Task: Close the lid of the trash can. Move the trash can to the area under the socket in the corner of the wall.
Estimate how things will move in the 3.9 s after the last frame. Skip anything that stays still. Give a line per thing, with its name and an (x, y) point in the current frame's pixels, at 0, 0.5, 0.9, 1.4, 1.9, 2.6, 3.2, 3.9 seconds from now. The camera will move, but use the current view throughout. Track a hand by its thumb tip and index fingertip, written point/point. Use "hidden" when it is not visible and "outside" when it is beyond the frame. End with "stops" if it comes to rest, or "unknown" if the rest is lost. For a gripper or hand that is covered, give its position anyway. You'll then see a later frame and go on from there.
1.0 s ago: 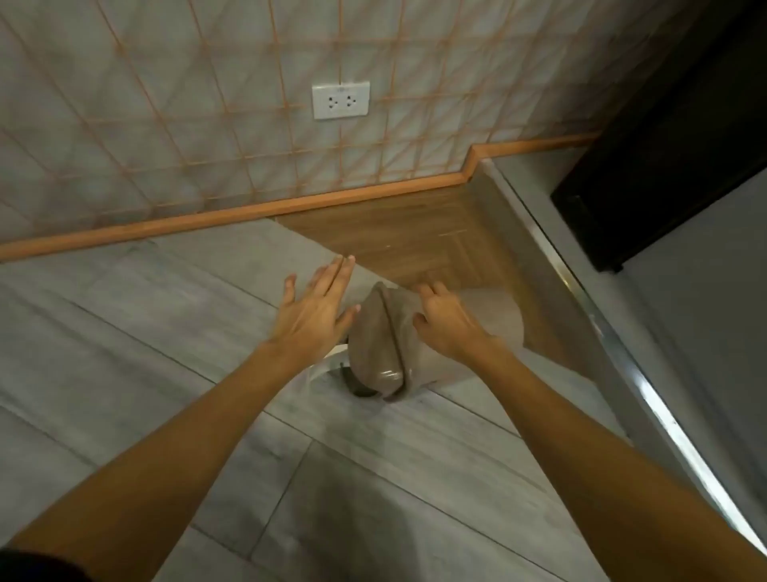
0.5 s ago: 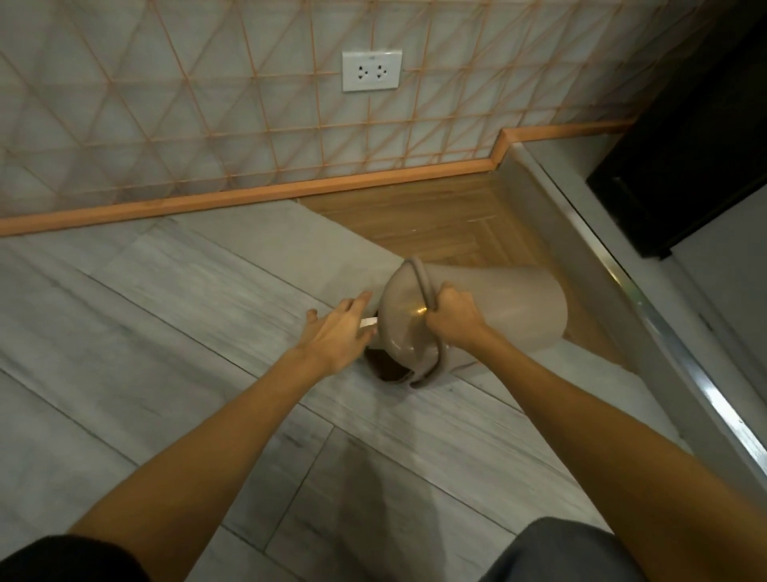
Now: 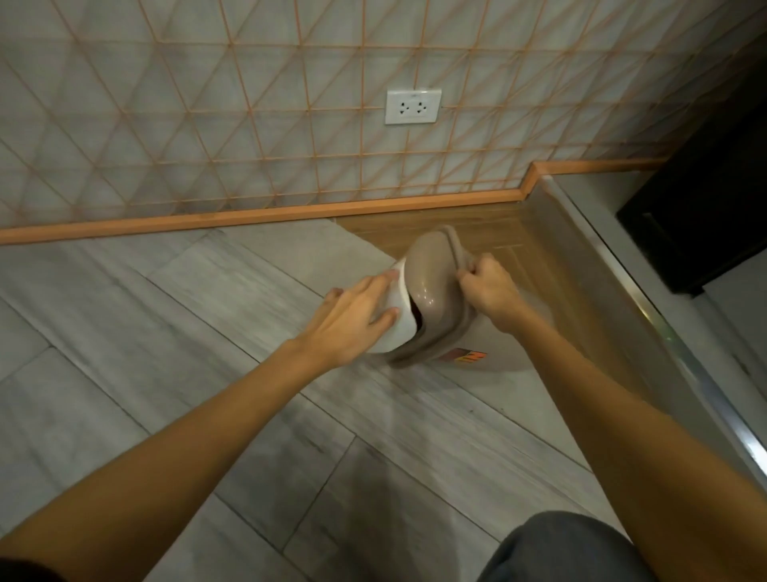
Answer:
brown trash can with white swing lid: (453, 312) (393, 287) (423, 299) (440, 305) (444, 298) (405, 260) (355, 217) (331, 189)
left hand: (398, 305)/(397, 266) (331, 248)/(327, 223) (360, 269)/(343, 264) (390, 295)/(366, 242) (453, 343)/(381, 269) (404, 277)/(345, 220) (347, 217)/(315, 172) (317, 184)/(286, 144)
right hand: (459, 270)/(464, 271) (445, 248)/(442, 251) (499, 284)/(479, 282) (537, 296)/(529, 266) (478, 341)/(515, 263) (431, 284)/(453, 234) (370, 223)/(397, 182) (338, 193)/(368, 157)

